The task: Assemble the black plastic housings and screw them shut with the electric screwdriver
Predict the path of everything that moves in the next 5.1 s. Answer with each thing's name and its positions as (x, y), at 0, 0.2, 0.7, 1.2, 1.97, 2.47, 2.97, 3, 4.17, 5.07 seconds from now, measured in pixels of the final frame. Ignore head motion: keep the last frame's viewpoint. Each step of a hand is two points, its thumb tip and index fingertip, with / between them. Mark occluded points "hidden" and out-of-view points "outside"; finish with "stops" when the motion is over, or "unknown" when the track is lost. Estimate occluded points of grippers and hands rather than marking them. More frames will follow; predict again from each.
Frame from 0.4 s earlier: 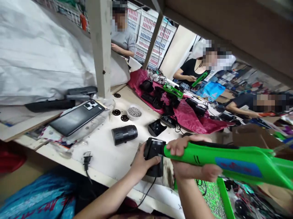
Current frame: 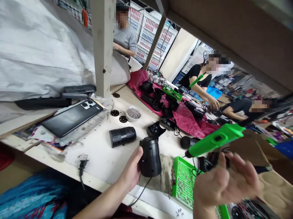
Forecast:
black plastic housing base half: (147, 161) (149, 162) (148, 164) (144, 159) (143, 157) (140, 156) (138, 156) (138, 157) (147, 158) (147, 161)
black plastic housing cover half: (151, 156) (154, 158) (160, 164) (166, 160) (168, 155) (165, 144) (163, 141) (164, 142) (166, 145) (166, 145)
small motor assembly with disc and wiring: hidden hidden (149, 164) (145, 161) (143, 157) (141, 157) (138, 156) (139, 156) (148, 159) (148, 158)
left hand: (141, 145)/(149, 144) (149, 149)/(154, 146) (142, 144)/(153, 148) (136, 142)/(150, 146) (135, 141)/(147, 144) unknown
right hand: (217, 163)/(229, 150) (153, 166)/(166, 143) (155, 173)/(160, 149) (172, 162)/(162, 156) (176, 153)/(161, 154) (159, 152)/(171, 141) (157, 150)/(171, 141) (157, 152)/(171, 142) (160, 169)/(157, 162) (155, 165)/(155, 166)

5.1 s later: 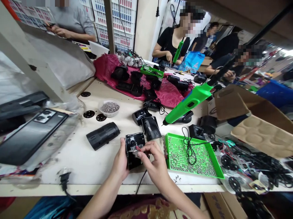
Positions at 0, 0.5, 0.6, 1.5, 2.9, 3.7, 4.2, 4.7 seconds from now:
small motor assembly with disc and wiring: (134, 148) (137, 149) (138, 149) (136, 151) (139, 151) (139, 151) (138, 150) (154, 140)
left hand: (123, 137)/(135, 141) (133, 141)/(134, 137) (137, 143)/(134, 137) (134, 143)/(136, 145) (131, 142)/(132, 132) (131, 140)/(132, 132) (128, 139)/(135, 137) (135, 142)/(133, 134)
right hand: (139, 153)/(140, 154) (144, 150)/(143, 154) (146, 149)/(144, 154) (151, 149)/(148, 153) (145, 160)/(146, 157) (152, 149)/(147, 146) (147, 149)/(142, 148) (159, 138)/(161, 140)

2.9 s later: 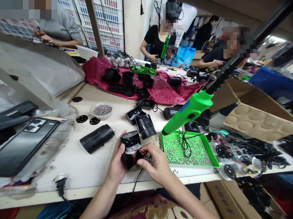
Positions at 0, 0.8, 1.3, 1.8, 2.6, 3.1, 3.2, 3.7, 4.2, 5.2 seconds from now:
black plastic housing base half: (132, 150) (132, 150) (131, 149) (133, 151) (128, 157) (128, 157) (128, 157) (126, 150) (129, 149) (128, 148)
small motor assembly with disc and wiring: (133, 150) (133, 149) (132, 149) (147, 138) (127, 139) (132, 141) (131, 141) (160, 134) (133, 148) (134, 147)
left hand: (123, 141)/(125, 132) (123, 140)/(126, 132) (122, 139)/(130, 136) (128, 141)/(127, 134) (127, 141)/(128, 138) (127, 143)/(129, 139) (126, 143)/(132, 141) (132, 158)/(124, 141) (136, 159)/(121, 139) (136, 158)/(121, 139)
right hand: (138, 157)/(140, 155) (145, 146)/(140, 144) (140, 147)/(136, 147) (151, 135)/(154, 136) (136, 150)/(138, 152) (138, 152)/(140, 144) (138, 149)/(140, 146) (164, 135)/(166, 137) (138, 143)/(141, 144) (137, 143)/(138, 143)

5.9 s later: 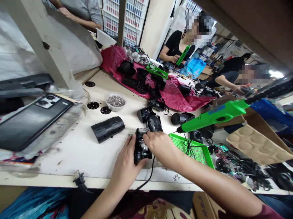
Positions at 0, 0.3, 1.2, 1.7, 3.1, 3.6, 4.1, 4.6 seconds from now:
black plastic housing base half: (142, 147) (142, 146) (143, 145) (144, 143) (145, 145) (145, 145) (148, 143) (148, 143)
left hand: (144, 156)/(135, 135) (144, 156)/(134, 134) (145, 156)/(134, 134) (145, 155)/(134, 134) (141, 156)/(132, 134) (139, 156)/(134, 138) (137, 159)/(142, 154) (144, 160)/(145, 155)
right hand: (149, 140)/(147, 143) (149, 140)/(150, 140) (146, 142)/(147, 142) (147, 142)/(146, 143) (153, 158)/(146, 154) (144, 157)/(142, 157) (154, 165)/(149, 151) (158, 151)/(155, 152)

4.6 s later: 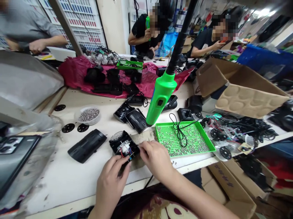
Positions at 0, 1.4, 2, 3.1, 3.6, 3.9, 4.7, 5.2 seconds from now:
black plastic housing base half: (124, 147) (124, 147) (126, 145) (127, 146) (127, 147) (126, 148) (121, 156) (122, 154)
small motor assembly with disc and wiring: (125, 148) (127, 149) (127, 147) (127, 147) (128, 147) (128, 148) (123, 155) (123, 154)
left hand: (129, 164)/(129, 158) (129, 163)/(131, 158) (127, 163)/(129, 158) (126, 165)/(129, 156) (119, 162)/(115, 149) (119, 160)/(115, 148) (104, 152)/(117, 142) (106, 151)/(117, 141)
right hand: (142, 149)/(141, 151) (141, 152)/(139, 156) (138, 145)/(138, 144) (139, 140)/(136, 137) (141, 148)/(138, 145) (141, 149)/(137, 146) (142, 129)/(144, 116) (138, 131)/(144, 115)

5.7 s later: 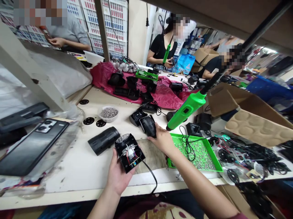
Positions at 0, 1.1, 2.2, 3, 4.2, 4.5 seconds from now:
black plastic housing base half: (130, 153) (136, 157) (129, 155) (139, 153) (134, 153) (130, 152)
black plastic housing cover half: (148, 127) (134, 148) (134, 150) (142, 147) (136, 147) (131, 146)
left hand: (117, 148)/(129, 142) (122, 147)/(135, 141) (125, 150)/(137, 144) (146, 158)/(136, 139) (138, 146)/(133, 141) (130, 145)/(132, 142)
right hand: (149, 137)/(156, 123) (141, 164)/(146, 141) (134, 175)/(144, 142) (147, 162)/(148, 142) (137, 167)/(146, 143) (146, 160)/(148, 162)

